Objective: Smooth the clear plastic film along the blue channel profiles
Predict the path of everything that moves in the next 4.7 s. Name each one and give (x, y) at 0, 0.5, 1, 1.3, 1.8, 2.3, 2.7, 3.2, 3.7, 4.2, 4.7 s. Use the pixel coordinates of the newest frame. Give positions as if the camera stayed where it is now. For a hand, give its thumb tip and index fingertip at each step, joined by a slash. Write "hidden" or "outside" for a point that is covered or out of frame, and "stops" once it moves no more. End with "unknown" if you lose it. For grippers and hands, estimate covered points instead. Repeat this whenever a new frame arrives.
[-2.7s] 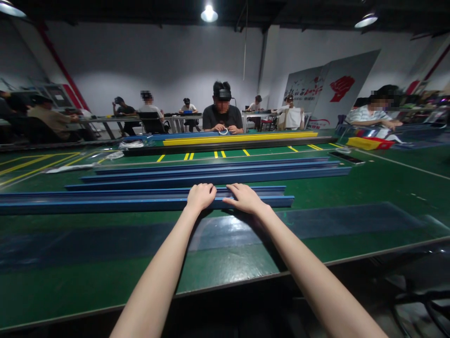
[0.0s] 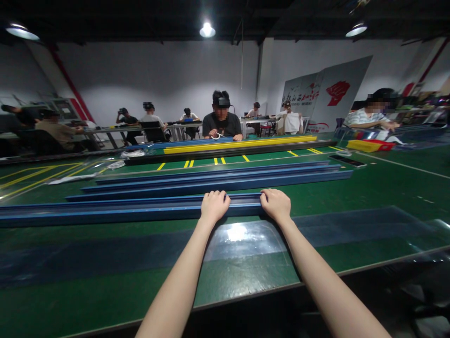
clear plastic film strip: (236, 244) (236, 244) (236, 244) (236, 244) (236, 244) (236, 244) (241, 247) (243, 244) (231, 227) (225, 208) (220, 208)
left hand: (227, 197)/(225, 198) (227, 197)/(225, 198) (226, 197)/(225, 198) (226, 197)/(225, 198) (227, 197)/(224, 199) (248, 208)/(243, 211) (264, 226)/(252, 227) (256, 214)/(246, 219) (243, 200)/(237, 208) (248, 204)/(247, 199) (260, 224)/(260, 211)
right hand: (263, 194)/(261, 194) (263, 194)/(261, 194) (263, 194)/(261, 194) (263, 194)/(261, 194) (263, 196)/(261, 197) (263, 196)/(262, 198) (262, 196)/(261, 198) (261, 194)/(258, 198) (251, 205)/(256, 212) (262, 194)/(263, 199) (276, 189)/(272, 192)

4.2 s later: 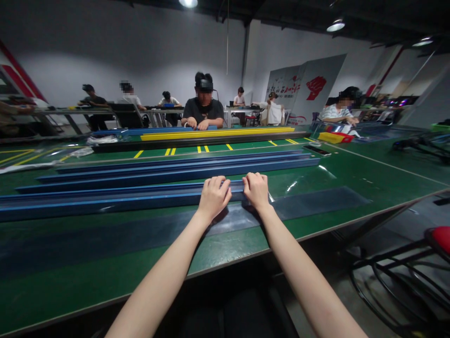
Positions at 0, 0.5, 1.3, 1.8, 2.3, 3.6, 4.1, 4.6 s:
clear plastic film strip: (207, 192) (203, 193) (193, 187) (191, 189) (190, 191) (185, 191) stops
left hand: (229, 188)/(229, 183) (240, 205)/(241, 194) (234, 197)/(227, 183) (231, 196)/(227, 184) (232, 196)/(230, 186) (223, 186)/(219, 182) (224, 185)/(221, 187) (218, 184)/(216, 186)
right hand: (243, 179)/(244, 184) (256, 175)/(252, 177) (260, 174)/(261, 174) (246, 181)/(244, 178) (237, 183)/(234, 183) (240, 184)/(241, 185) (247, 180)/(246, 184) (237, 185)/(237, 186)

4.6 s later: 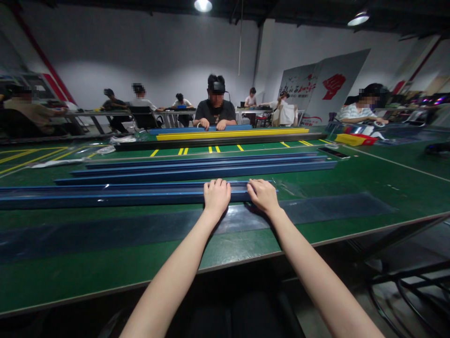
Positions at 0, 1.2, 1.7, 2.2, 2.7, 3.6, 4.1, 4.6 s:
left hand: (229, 184)/(227, 186) (233, 189)/(235, 186) (225, 182)/(223, 187) (236, 188)/(236, 186) (229, 182)/(224, 187) (233, 184)/(229, 190) (240, 190)/(239, 186) (239, 189)/(236, 189)
right hand: (248, 185)/(247, 187) (245, 185)/(244, 186) (264, 179)/(263, 186) (248, 185)/(245, 185) (263, 180)/(262, 185) (266, 179)/(264, 185) (249, 184)/(249, 185) (270, 176)/(267, 179)

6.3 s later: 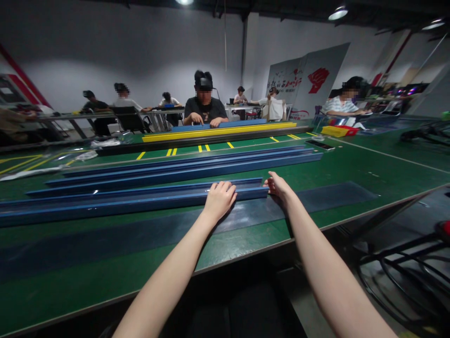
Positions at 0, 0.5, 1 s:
right hand: (269, 173)/(266, 182) (264, 175)/(264, 185) (260, 180)/(265, 186)

